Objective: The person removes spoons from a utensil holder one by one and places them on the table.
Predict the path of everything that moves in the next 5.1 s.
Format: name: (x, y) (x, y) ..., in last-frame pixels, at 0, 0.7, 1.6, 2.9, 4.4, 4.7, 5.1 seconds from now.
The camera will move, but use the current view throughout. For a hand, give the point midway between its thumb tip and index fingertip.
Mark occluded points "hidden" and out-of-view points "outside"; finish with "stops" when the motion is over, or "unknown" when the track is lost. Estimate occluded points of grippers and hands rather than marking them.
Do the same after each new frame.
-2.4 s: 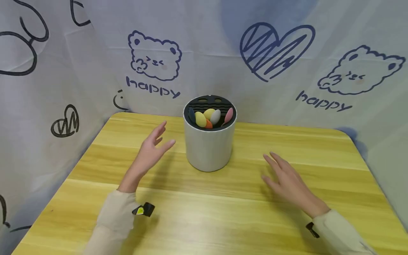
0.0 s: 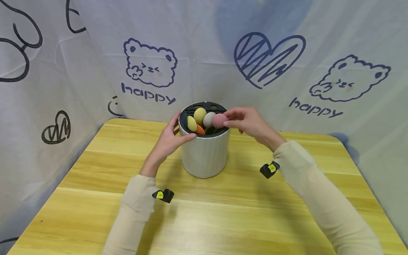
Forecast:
pink plastic spoon: (219, 121) (218, 120) (219, 113) (223, 103) (239, 105) (244, 117) (248, 136)
right hand: (221, 121) (220, 119) (222, 110) (226, 91) (243, 87) (247, 99) (250, 119)

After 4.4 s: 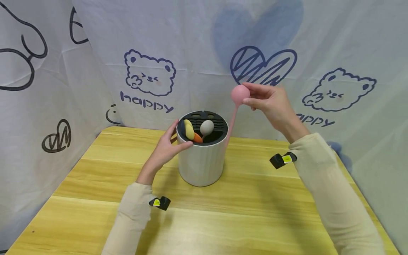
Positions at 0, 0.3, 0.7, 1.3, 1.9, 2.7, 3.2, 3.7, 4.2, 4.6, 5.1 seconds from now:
pink plastic spoon: (235, 113) (240, 124) (244, 142) (241, 168) (241, 176) (237, 182) stops
right hand: (239, 95) (242, 107) (246, 126) (241, 147) (239, 155) (237, 160) (234, 162) (234, 164) (235, 162) (236, 159) (235, 150)

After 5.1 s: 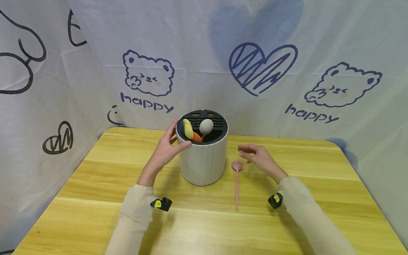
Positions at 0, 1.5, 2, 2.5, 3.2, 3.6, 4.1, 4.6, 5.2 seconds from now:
white plastic spoon: (206, 127) (206, 127) (206, 127) (206, 128) (202, 128) (202, 121) (205, 115) (204, 112) (211, 107)
right hand: (236, 149) (219, 123) (208, 121) (206, 126) (204, 128) (203, 119) (204, 111) (209, 103) (215, 94)

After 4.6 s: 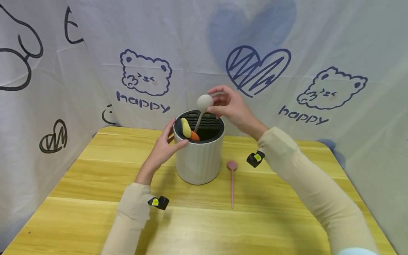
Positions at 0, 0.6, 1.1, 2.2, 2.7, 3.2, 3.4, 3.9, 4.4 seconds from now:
white plastic spoon: (202, 112) (209, 107) (219, 102) (228, 99) (237, 106) (243, 129) (244, 140) (247, 158) (249, 173)
right hand: (207, 103) (213, 94) (220, 89) (233, 84) (242, 90) (245, 110) (246, 121) (245, 138) (245, 151)

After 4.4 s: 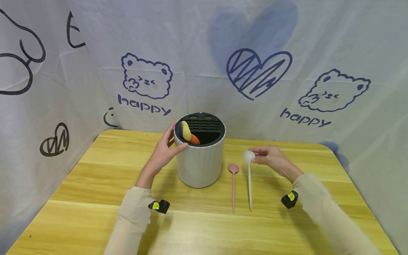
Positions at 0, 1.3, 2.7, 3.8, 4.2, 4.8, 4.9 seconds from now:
white plastic spoon: (250, 176) (248, 186) stops
right hand: (246, 154) (243, 164) (242, 164) (225, 139) (209, 133) (195, 137) (194, 138)

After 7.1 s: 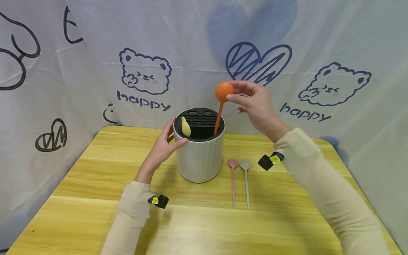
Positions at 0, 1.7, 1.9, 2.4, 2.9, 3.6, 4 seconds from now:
orange plastic spoon: (221, 105) (251, 132) (253, 137) (254, 148) (257, 166) (260, 182) (260, 183)
right hand: (225, 93) (252, 115) (253, 120) (255, 130) (256, 144) (258, 159) (258, 161)

